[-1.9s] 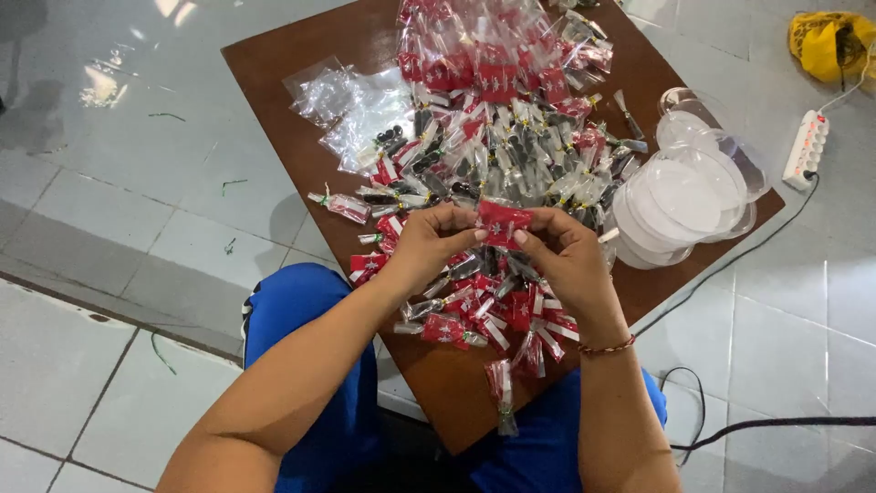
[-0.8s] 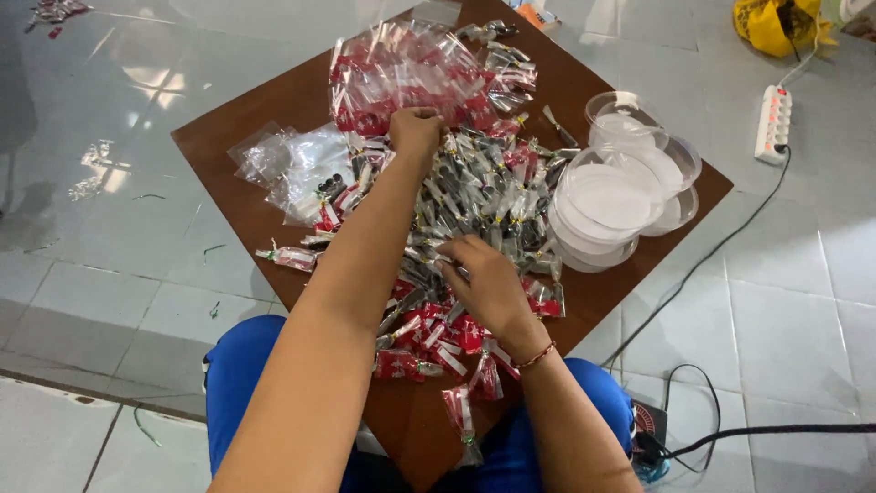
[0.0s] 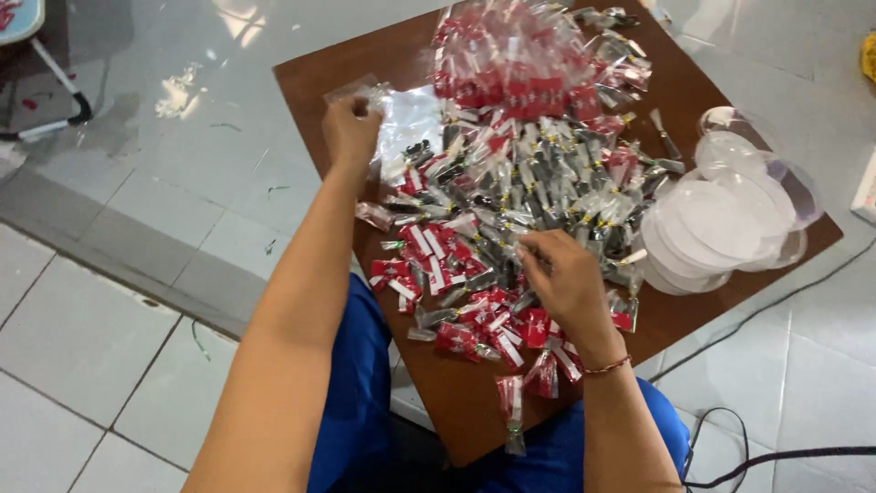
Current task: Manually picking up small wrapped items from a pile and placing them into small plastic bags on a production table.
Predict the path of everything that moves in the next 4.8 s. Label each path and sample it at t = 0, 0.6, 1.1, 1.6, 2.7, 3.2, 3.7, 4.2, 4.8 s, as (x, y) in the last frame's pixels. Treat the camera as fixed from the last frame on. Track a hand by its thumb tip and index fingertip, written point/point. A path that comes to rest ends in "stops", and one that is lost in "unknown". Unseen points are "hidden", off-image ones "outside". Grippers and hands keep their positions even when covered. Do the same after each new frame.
small clear plastic bag: hidden hidden (390, 123) (389, 116) (511, 241) (520, 256) (519, 256) (517, 263) (511, 270)
left hand: (381, 115)/(369, 105) (388, 161)/(386, 145) (397, 131)/(382, 131) (391, 115)/(391, 112) (506, 267)/(505, 212) (514, 251)/(524, 242) (509, 248)/(517, 239) (508, 246)/(517, 236) (506, 255)/(517, 248)
right hand: (518, 254)/(516, 244) (509, 256)/(508, 248) (505, 255)/(504, 248) (505, 256)/(506, 248) (530, 248)/(526, 246) (539, 234)/(538, 233) (530, 243)/(530, 249) (528, 247)/(534, 243) (504, 263)/(509, 270)

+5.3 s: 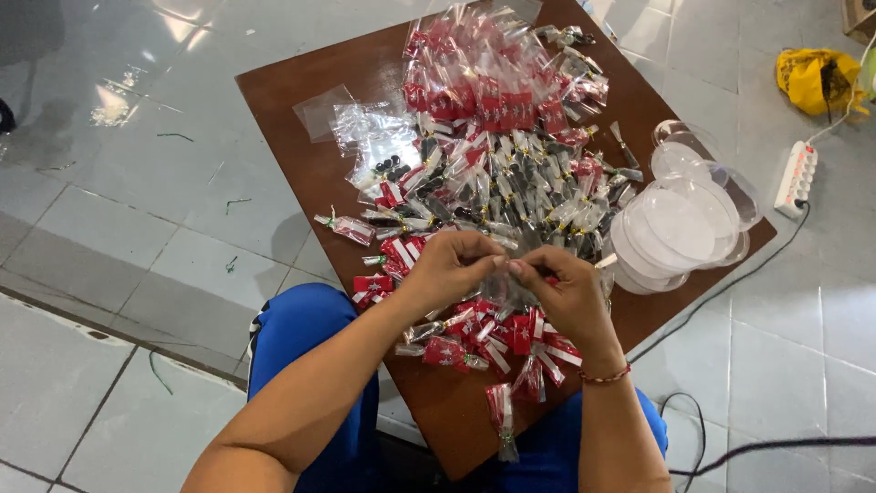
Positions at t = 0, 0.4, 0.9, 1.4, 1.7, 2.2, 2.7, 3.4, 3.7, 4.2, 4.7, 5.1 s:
left hand: (501, 267)/(506, 257) (507, 261)/(510, 256) (498, 258)/(501, 253) (503, 261)/(508, 255) (496, 262)/(499, 239) (497, 261)/(501, 255) (496, 259)/(499, 251) (494, 265)/(500, 259) (494, 260)/(498, 252) (494, 254)/(497, 249) (502, 269)/(509, 265) (491, 261)/(497, 257)
right hand: (514, 261)/(514, 274) (508, 272)/(511, 262) (512, 264)/(512, 264) (519, 258)/(520, 260) (517, 260)/(519, 261) (502, 268)/(503, 271) (514, 265)/(515, 265) (497, 272)/(497, 275) (509, 267)/(512, 267) (510, 268)/(523, 243) (518, 258)/(520, 260) (511, 267)/(513, 265)

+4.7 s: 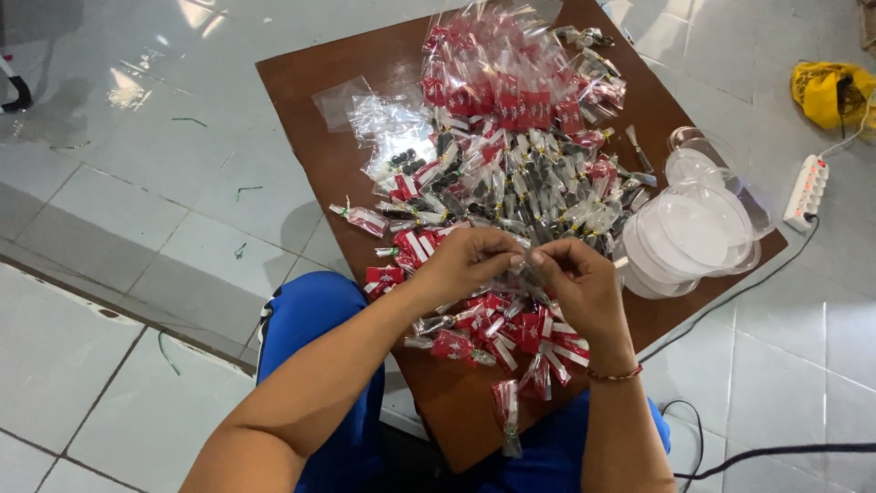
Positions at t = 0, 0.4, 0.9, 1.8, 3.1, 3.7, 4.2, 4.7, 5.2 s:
small clear plastic bag: (519, 275) (513, 275) (517, 274) (520, 274) (514, 278) (513, 272) (509, 270) (509, 259) (512, 259)
left hand: (517, 264)/(524, 261) (507, 256)/(512, 252) (514, 260)/(521, 253) (519, 264)/(516, 225) (508, 268)/(518, 264) (508, 264)/(517, 259) (508, 262)/(513, 252) (506, 263)/(511, 252) (509, 270)/(517, 259)
right hand: (533, 254)/(535, 257) (526, 263)/(528, 261) (529, 254)/(529, 255) (531, 257)/(531, 258) (525, 258)/(527, 256) (522, 252)/(531, 246) (516, 257)/(523, 251) (512, 267)/(527, 253) (511, 267)/(512, 266)

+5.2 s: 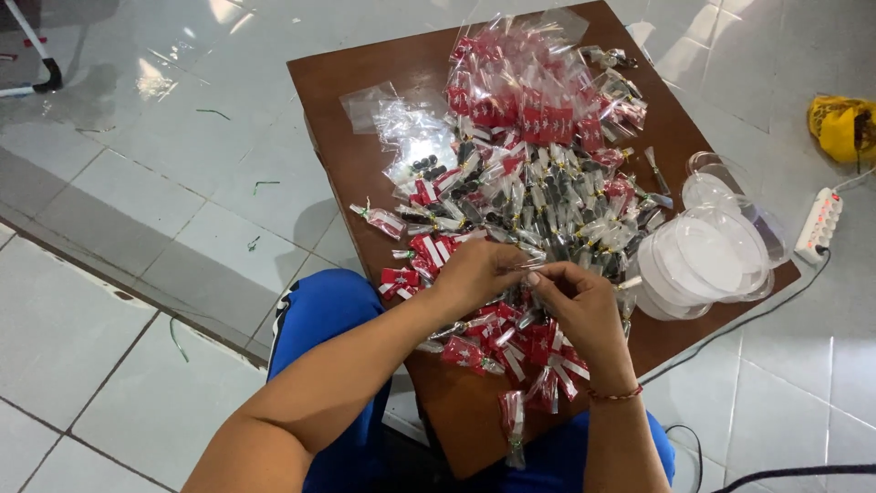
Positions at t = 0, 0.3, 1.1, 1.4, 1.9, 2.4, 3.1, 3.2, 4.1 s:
small clear plastic bag: (528, 270) (527, 279) (522, 278) (533, 282) (532, 267) (503, 234) (509, 232) (510, 231) (528, 236)
left hand: (524, 280)/(533, 271) (529, 288)/(534, 276) (527, 298)/(536, 260) (523, 288)/(537, 272) (526, 266)/(537, 253) (500, 232)/(502, 225) (511, 227)/(518, 214) (511, 230)/(518, 212) (521, 238)/(526, 217)
right hand: (528, 278)/(528, 277) (532, 275)/(526, 281) (529, 283)/(518, 267) (554, 274)/(534, 260) (564, 271)/(545, 250) (508, 316)/(509, 297) (510, 322)/(507, 309) (508, 322)/(508, 306) (512, 308)/(509, 300)

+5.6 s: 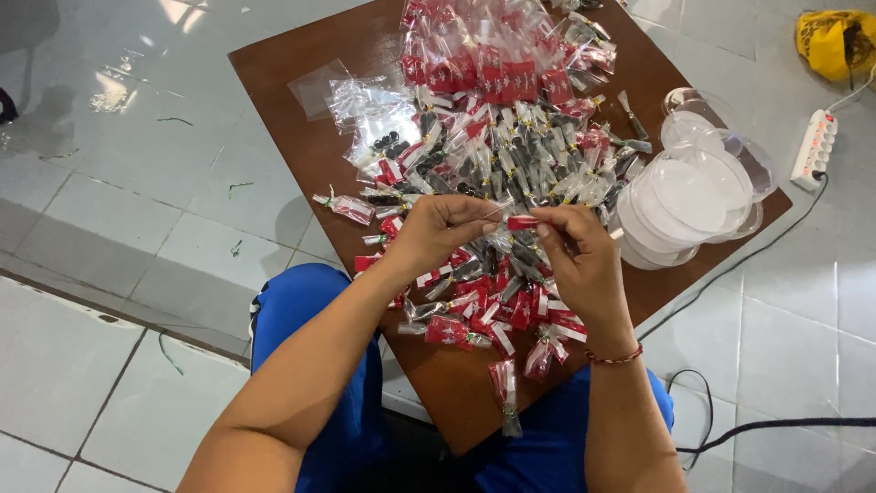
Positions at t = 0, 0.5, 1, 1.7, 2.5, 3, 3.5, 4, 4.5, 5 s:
small clear plastic bag: (502, 223) (499, 232) (512, 227) (506, 229) (498, 227) (459, 180) (476, 193) (491, 206) (493, 216) (499, 229)
small red wrapped packet: (523, 222) (501, 239) (513, 232) (504, 233) (495, 231) (455, 184) (472, 198) (483, 210) (486, 221) (492, 235)
small red wrapped packet: hidden hidden hidden hidden hidden hidden (500, 255) (571, 199) (546, 206) (529, 217)
left hand: (494, 228)/(501, 207) (498, 226)/(509, 211) (502, 246)/(506, 221) (505, 241)/(509, 218) (509, 239)/(513, 219) (465, 186)/(466, 174) (480, 201)/(480, 187) (493, 213)/(492, 198) (497, 223)/(497, 206) (502, 238)/(504, 220)
right hand: (543, 224)/(535, 212) (516, 246)/(519, 237) (531, 234)/(527, 234) (521, 235)/(523, 234) (513, 238)/(518, 234) (482, 310)/(479, 282) (502, 257)/(499, 247) (589, 202)/(594, 203) (563, 209)/(568, 206) (543, 223)/(554, 217)

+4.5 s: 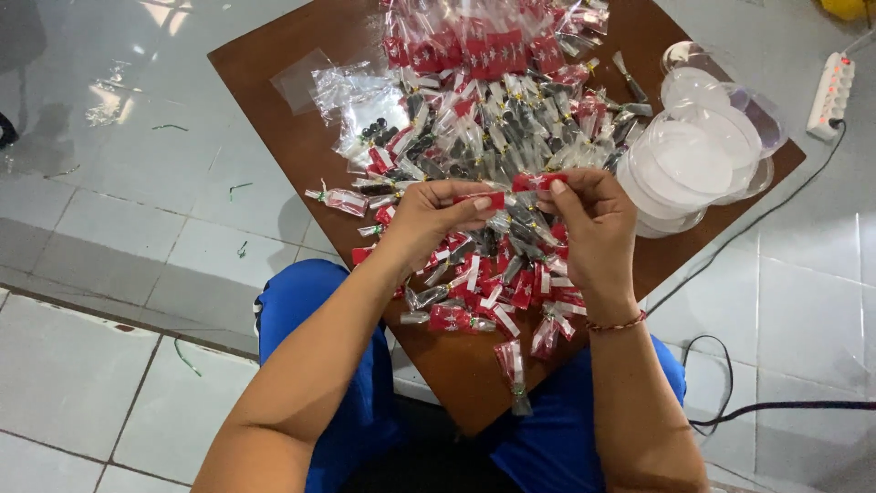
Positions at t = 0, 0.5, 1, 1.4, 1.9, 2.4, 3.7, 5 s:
small clear plastic bag: (486, 196) (493, 209) (505, 211) (506, 211) (503, 208) (505, 209) (456, 163) (469, 181)
small red wrapped packet: (479, 201) (486, 216) (495, 219) (495, 223) (495, 220) (500, 229) (458, 182) (470, 199)
small red wrapped packet: (539, 181) (523, 194) (511, 206) (507, 211) (500, 204) (504, 212) (453, 166) (466, 182)
left hand: (490, 203)/(489, 185) (496, 218)/(497, 199) (492, 222)/(494, 204) (495, 220)/(498, 206) (495, 214)/(499, 202) (500, 228)/(503, 213) (464, 179)/(461, 156) (476, 194)/(471, 172)
right hand: (557, 182)/(563, 179) (538, 199)/(549, 192) (531, 216)/(534, 204) (526, 222)/(528, 208) (539, 211)/(568, 196) (520, 226)/(523, 207) (457, 260)/(476, 259) (561, 185)/(570, 176)

